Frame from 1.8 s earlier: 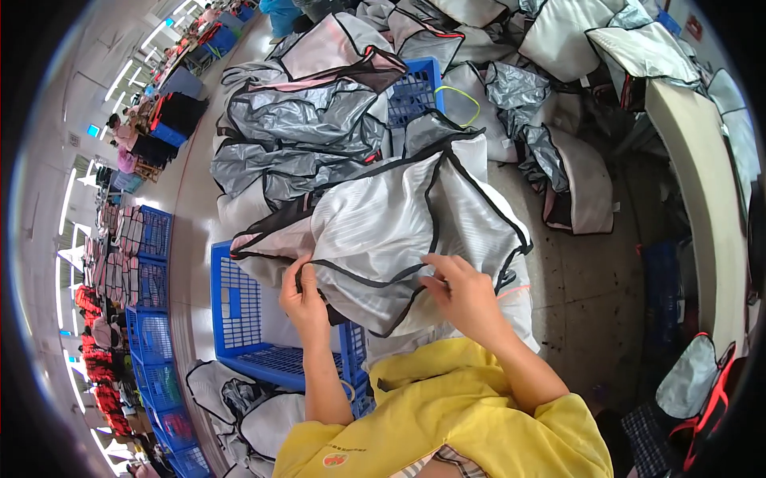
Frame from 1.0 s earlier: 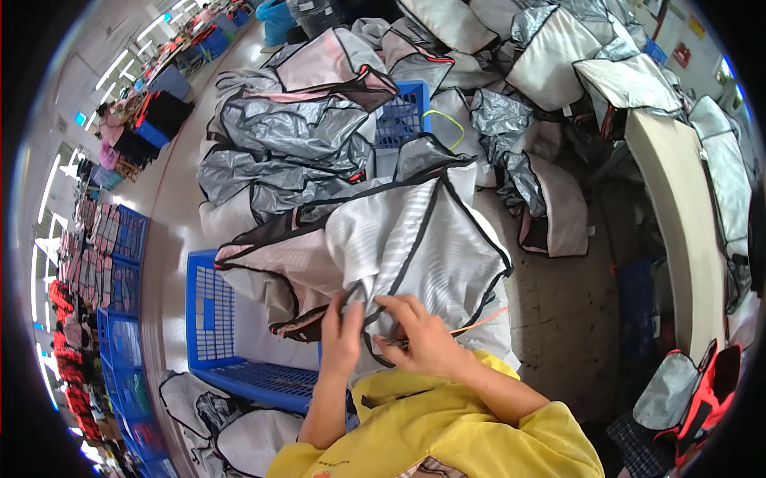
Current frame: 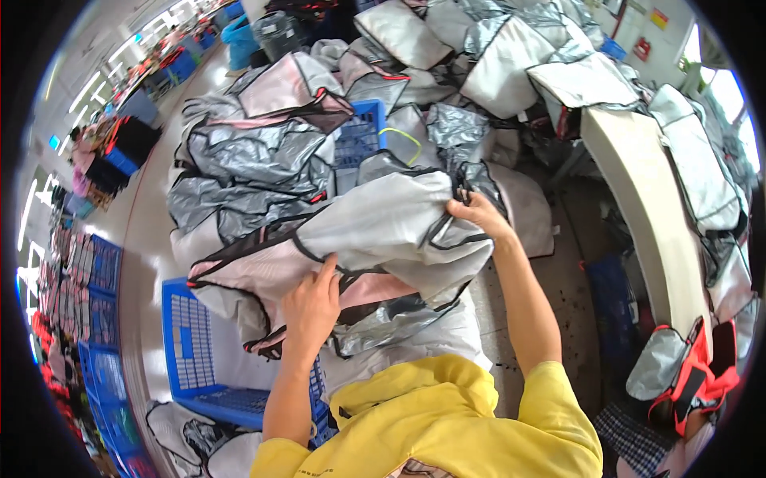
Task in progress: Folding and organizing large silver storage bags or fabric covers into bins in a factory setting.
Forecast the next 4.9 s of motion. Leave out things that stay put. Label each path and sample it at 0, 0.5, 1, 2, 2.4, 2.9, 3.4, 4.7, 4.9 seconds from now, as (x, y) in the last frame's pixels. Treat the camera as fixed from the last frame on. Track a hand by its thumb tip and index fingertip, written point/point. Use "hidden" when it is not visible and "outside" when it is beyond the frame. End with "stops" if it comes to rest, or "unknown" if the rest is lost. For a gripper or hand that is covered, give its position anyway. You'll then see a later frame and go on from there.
silver, white and pink fabric cover with black trim: (353, 249) (332, 267) (325, 275) (327, 271) (331, 276) (332, 280) (343, 283) (341, 293) (344, 290)
small black thread snips: (463, 197) (455, 201) (459, 231) (462, 239) (468, 249) (473, 324) (477, 322) hidden hidden
left hand: (336, 279)/(333, 259) (342, 320)/(332, 330) (340, 325)/(334, 326) (341, 318)/(327, 339) (339, 328)/(341, 335) (322, 306)/(309, 301) (325, 313)/(318, 317) (362, 358)/(353, 345) (364, 357)/(355, 343)
right hand: (447, 205)/(441, 201) (432, 207)/(435, 206) (437, 230)/(441, 232) (438, 238)/(438, 240) (446, 251)/(444, 249) (453, 334)/(450, 310) (459, 345)/(463, 309) (459, 256)/(468, 235) (462, 254)/(471, 233)

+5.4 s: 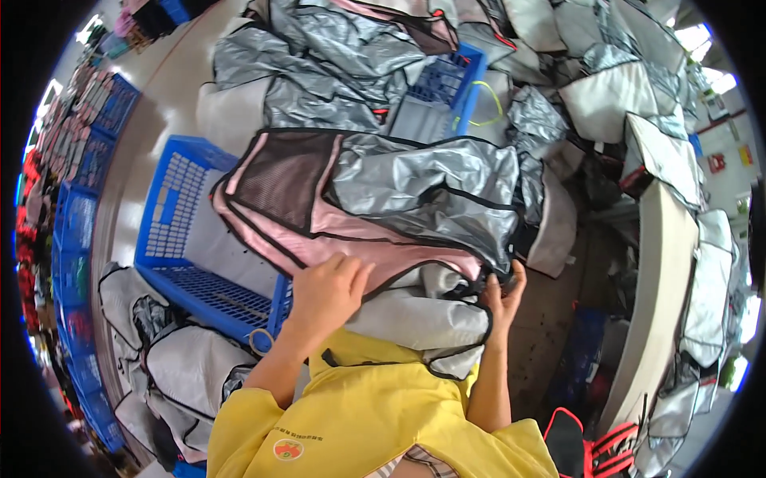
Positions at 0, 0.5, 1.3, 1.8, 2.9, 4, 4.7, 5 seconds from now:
silver, white and pink fabric cover with black trim: (377, 227) (384, 230) (407, 221) (420, 220) (427, 235) (397, 234) (404, 239) (408, 230)
small black thread snips: (506, 284) (495, 291) (522, 300) (537, 306) hidden hidden hidden hidden
left hand: (367, 274)/(358, 270) (365, 256)/(366, 245) (345, 232)/(357, 171) (347, 268)/(370, 254) (321, 277)/(345, 262) (348, 299)/(363, 284) (335, 251)/(336, 250) (396, 212)/(396, 201)
right hand: (492, 277)/(513, 261) (477, 284)/(500, 266) (528, 296)/(556, 278) (523, 295)/(548, 286) (462, 337)/(465, 327) (394, 315)/(387, 299) stops

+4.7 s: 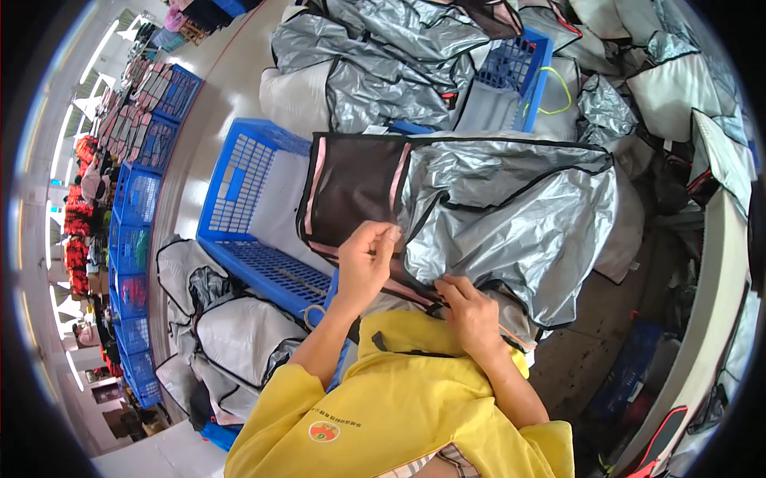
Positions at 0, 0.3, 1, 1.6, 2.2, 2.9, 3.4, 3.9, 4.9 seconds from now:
left hand: (395, 232)/(396, 231) (459, 195)/(459, 183) (400, 212)/(396, 213) (403, 203)/(400, 206) (388, 266)/(381, 261) (408, 272)/(401, 261) (395, 263)/(380, 257) (294, 219)/(284, 202) (606, 264)/(609, 245)
right hand: (452, 305)/(442, 285) (449, 301)/(440, 284) (542, 220)/(549, 210) (540, 230)/(553, 237) (529, 253)/(543, 256) (546, 255)/(557, 258) (534, 255)/(546, 250) (509, 199)/(526, 191) (703, 308)/(700, 307)

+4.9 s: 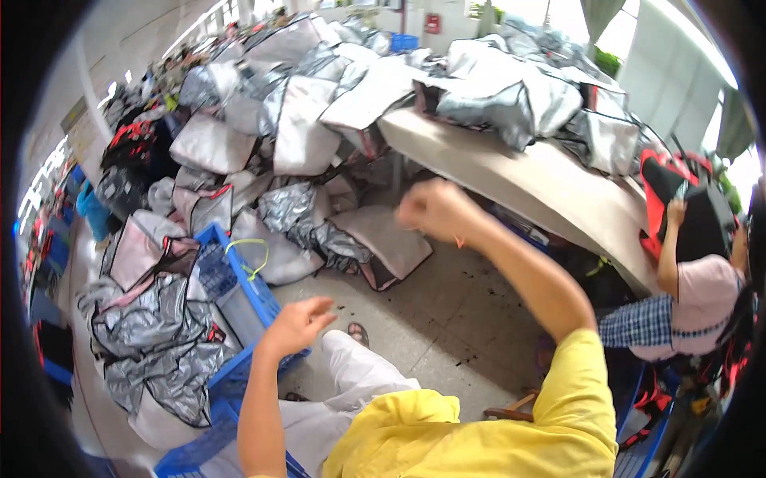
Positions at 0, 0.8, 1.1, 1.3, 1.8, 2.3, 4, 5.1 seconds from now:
silver, white and pink fabric cover with black trim: (144, 293) (144, 293) (144, 301) (134, 292) (274, 379) (292, 387) (255, 386) (246, 389)
left hand: (331, 316)/(327, 301) (154, 334)/(157, 350) (148, 335)/(163, 349) (122, 326)/(146, 341) (207, 463)/(194, 457) (186, 442)/(173, 436) (181, 352)/(181, 374) (190, 380)/(192, 386)
right hand: (406, 218)/(411, 216) (401, 342)/(405, 350) (395, 345)/(401, 354) (403, 345)/(407, 351) (414, 314)/(403, 317) (420, 328)/(414, 335) (453, 346)/(337, 345) (322, 345)/(328, 347)

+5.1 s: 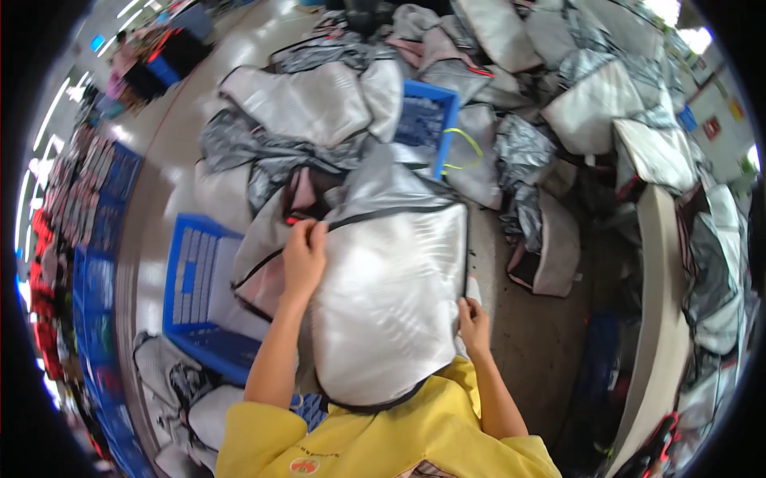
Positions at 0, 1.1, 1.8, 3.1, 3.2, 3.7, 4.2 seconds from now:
silver, white and pink fabric cover with black trim: (371, 281) (382, 283) (371, 266) (386, 308) (386, 308) stops
left hand: (323, 227)/(316, 228) (359, 372)/(345, 365) (302, 295)/(290, 301) (340, 394)/(344, 401) (339, 394)/(344, 400) (338, 394)/(346, 397) (346, 395)/(351, 383)
right hand: (461, 301)/(460, 302) (472, 309)/(464, 313) (459, 304)/(452, 309) (415, 403)/(404, 394) (417, 404)/(404, 393) (418, 406)/(404, 394) (412, 400)/(405, 390)

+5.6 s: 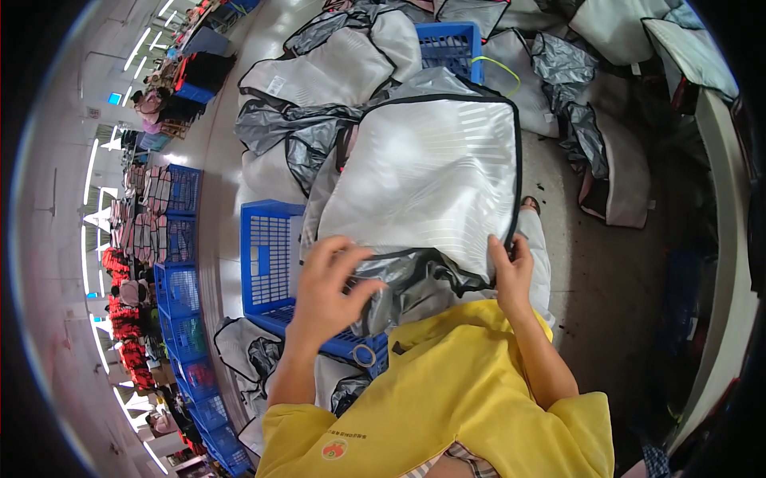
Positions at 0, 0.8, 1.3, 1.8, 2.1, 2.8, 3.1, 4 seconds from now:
silver, white and pink fabric cover with black trim: (419, 191) (422, 201) (420, 207) (422, 209) (419, 206) (417, 200) (416, 202) (372, 198)
small black thread snips: (511, 249) (514, 258) (509, 267) (505, 306) (502, 304) (500, 304) (502, 304) hidden
left hand: (369, 273)/(366, 255) (353, 295)/(349, 299) (344, 298)/(344, 303) (348, 304)/(348, 310) (344, 302)/(344, 308) (332, 303)/(336, 296) (334, 307)/(332, 295) (309, 292)/(306, 278)
right hand: (494, 239)/(494, 240) (495, 252)/(505, 262) (492, 261)/(492, 269) (488, 306)/(486, 316) (486, 309)/(486, 311) (483, 308)/(481, 316) (486, 308)/(482, 313) (428, 263)/(424, 231)

